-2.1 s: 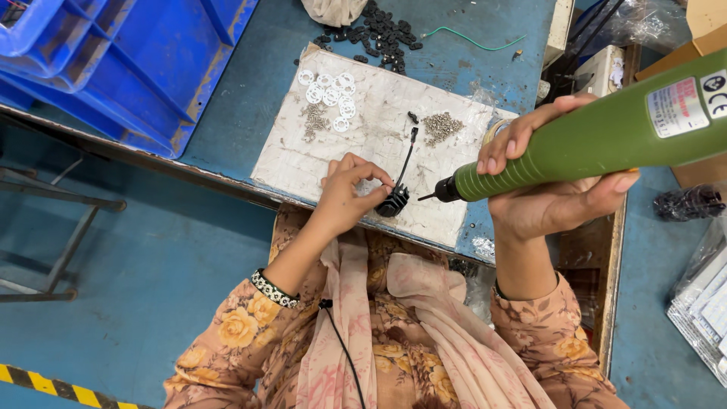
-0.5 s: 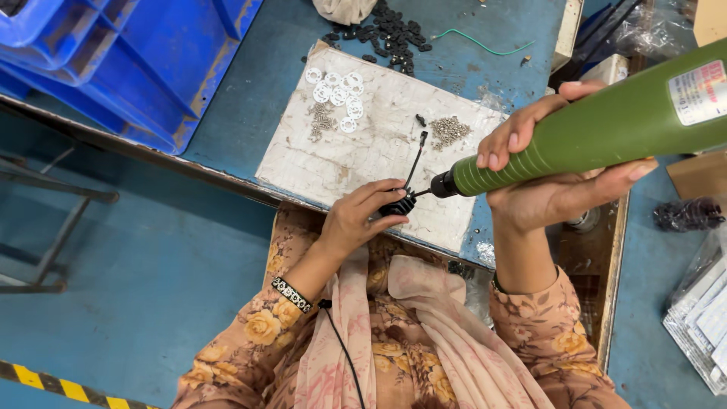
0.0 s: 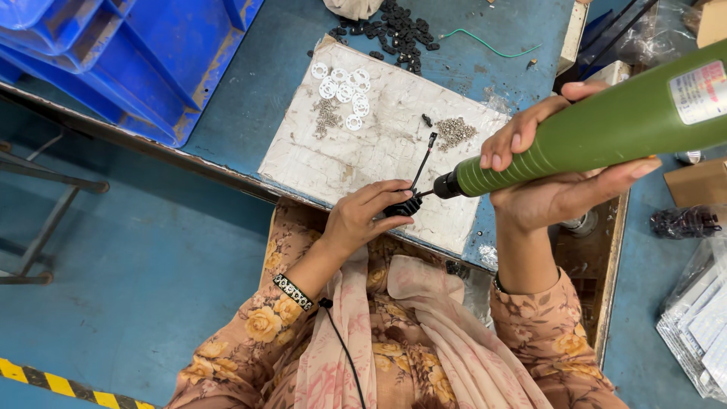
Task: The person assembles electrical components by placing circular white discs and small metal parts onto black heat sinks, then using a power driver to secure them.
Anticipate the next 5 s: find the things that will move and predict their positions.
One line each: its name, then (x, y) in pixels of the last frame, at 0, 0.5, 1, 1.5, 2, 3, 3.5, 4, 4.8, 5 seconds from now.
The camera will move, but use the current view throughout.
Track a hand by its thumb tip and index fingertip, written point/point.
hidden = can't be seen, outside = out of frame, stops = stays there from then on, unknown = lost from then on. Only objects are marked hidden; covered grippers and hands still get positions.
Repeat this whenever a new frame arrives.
green electric screwdriver: (591, 131) (584, 122) (590, 137) (575, 131) (550, 104) (549, 84) (566, 91) (549, 97) (552, 96) (551, 63)
black finned heat sink with wire: (403, 203) (403, 201) (401, 202) (399, 202) (399, 201) (399, 198) (400, 201) (400, 200) (400, 196) (402, 187)
left hand: (410, 221)/(406, 192) (407, 217)/(406, 191) (411, 224)/(405, 186) (412, 217)/(405, 182) (412, 218)/(404, 180) (412, 216)/(404, 181) (413, 218)/(402, 184) (414, 218)/(405, 182) (413, 217)/(405, 178) (416, 203)/(406, 169)
right hand: (656, 185)/(564, 108) (659, 162)/(551, 100) (688, 181)/(579, 114) (657, 169)/(560, 107) (647, 137)/(512, 107) (627, 120)/(494, 96) (674, 116)/(523, 96) (627, 142)/(496, 102) (631, 134)/(503, 99) (660, 68)/(523, 59)

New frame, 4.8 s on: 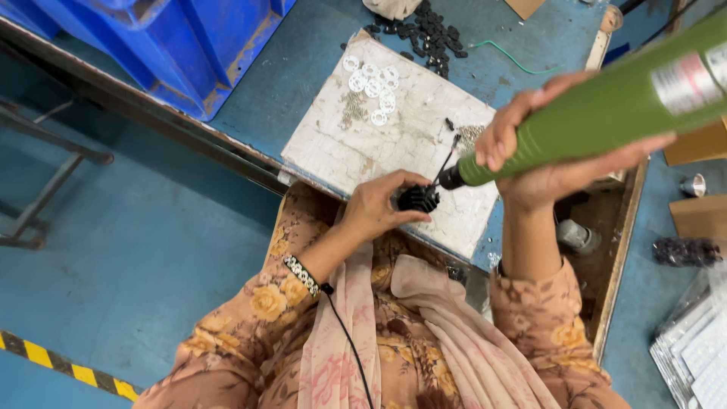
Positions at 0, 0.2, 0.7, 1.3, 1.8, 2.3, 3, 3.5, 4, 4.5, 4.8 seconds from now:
green electric screwdriver: (591, 114) (587, 85) (592, 91) (608, 144) (615, 196) (608, 184) (594, 156) (594, 158) (600, 160) (607, 166) (619, 183)
left hand: (428, 221)/(423, 183) (431, 208)/(424, 174) (440, 215)/(431, 183) (433, 225)/(428, 192) (424, 230)/(432, 192) (427, 226)/(424, 206) (424, 226)/(425, 204) (424, 226)/(424, 203) (427, 226)/(428, 205) (427, 224)/(428, 206) (428, 226)/(424, 196)
right hand: (665, 155)/(540, 113) (691, 100)/(559, 78) (705, 104)/(593, 75) (718, 166)/(616, 126) outside/(646, 164) (706, 234)/(613, 157) (696, 187)/(577, 134) (705, 194)/(577, 140) (700, 207)/(571, 145) (685, 223)/(578, 149) outside/(639, 150)

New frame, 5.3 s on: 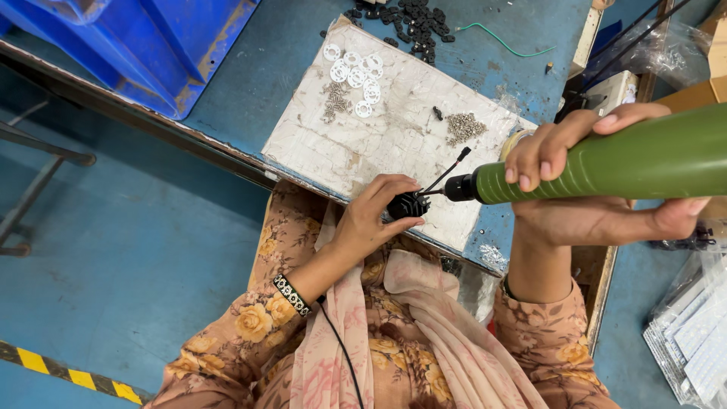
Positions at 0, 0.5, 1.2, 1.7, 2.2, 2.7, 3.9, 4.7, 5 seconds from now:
green electric screwdriver: (596, 165) (593, 164) (585, 147) (575, 138) (586, 158) (589, 158) (575, 130) (568, 117) (579, 97)
black finned heat sink with wire: (408, 206) (408, 205) (407, 204) (408, 205) (410, 203) (411, 202) (412, 207) (410, 204) (420, 191)
left hand: (420, 221)/(416, 186) (420, 221)/(416, 188) (419, 221)/(414, 183) (418, 221)/(413, 183) (421, 219)/(409, 189) (420, 216)/(410, 186) (421, 222)/(412, 191) (421, 219)/(414, 188) (433, 205)/(425, 174)
right hand: (719, 222)/(599, 138) (707, 219)/(591, 137) (702, 188)/(575, 129) (670, 181)/(548, 120) (680, 219)/(564, 138) (687, 218)/(579, 129) (672, 173)/(539, 114) (683, 157)/(550, 104) (697, 94)/(588, 75)

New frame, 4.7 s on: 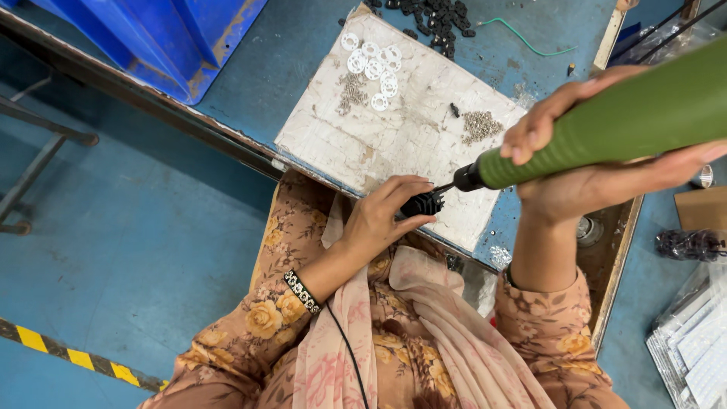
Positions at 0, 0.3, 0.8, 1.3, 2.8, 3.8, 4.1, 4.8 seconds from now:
green electric screwdriver: (599, 124) (607, 102) (609, 90) (613, 150) (608, 145) (651, 112) (659, 136) (658, 157)
black finned heat sink with wire: (421, 203) (432, 190) (441, 185) (418, 195) (412, 194) (414, 194) (417, 200) (405, 189)
left hand: (431, 218)/(427, 187) (444, 205)/(438, 173) (451, 204)/(444, 171) (439, 204)/(426, 178) (435, 197)/(413, 177) (435, 201)/(418, 185) (443, 215)/(421, 188) (415, 210)/(419, 178)
right hand: (723, 173)/(579, 109) outside/(618, 79) (726, 97)/(624, 68) outside/(616, 126) (679, 195)/(562, 120) outside/(589, 106) outside/(607, 128) outside/(645, 145)

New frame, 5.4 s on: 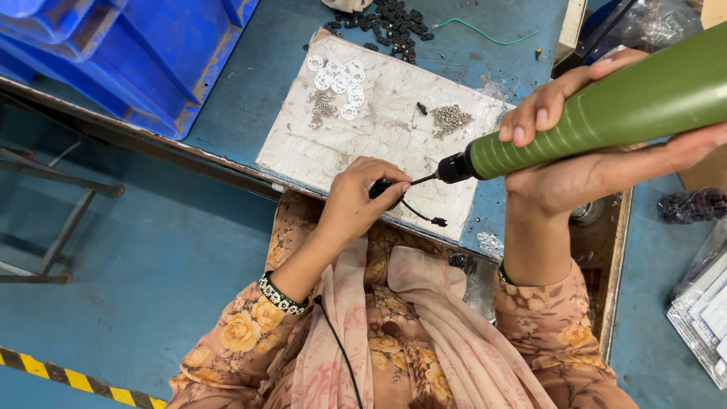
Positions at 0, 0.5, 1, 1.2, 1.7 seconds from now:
green electric screwdriver: (591, 116) (611, 138) (606, 183) (606, 185) (620, 178)
left hand: (403, 187)/(402, 180) (376, 162)/(376, 155) (401, 192)/(398, 183) (402, 192)/(397, 184) (401, 201)/(390, 179)
right hand: outside/(589, 100) (702, 182)/(577, 138) (688, 228)/(605, 167) (706, 233)/(605, 169) (716, 229)/(592, 166)

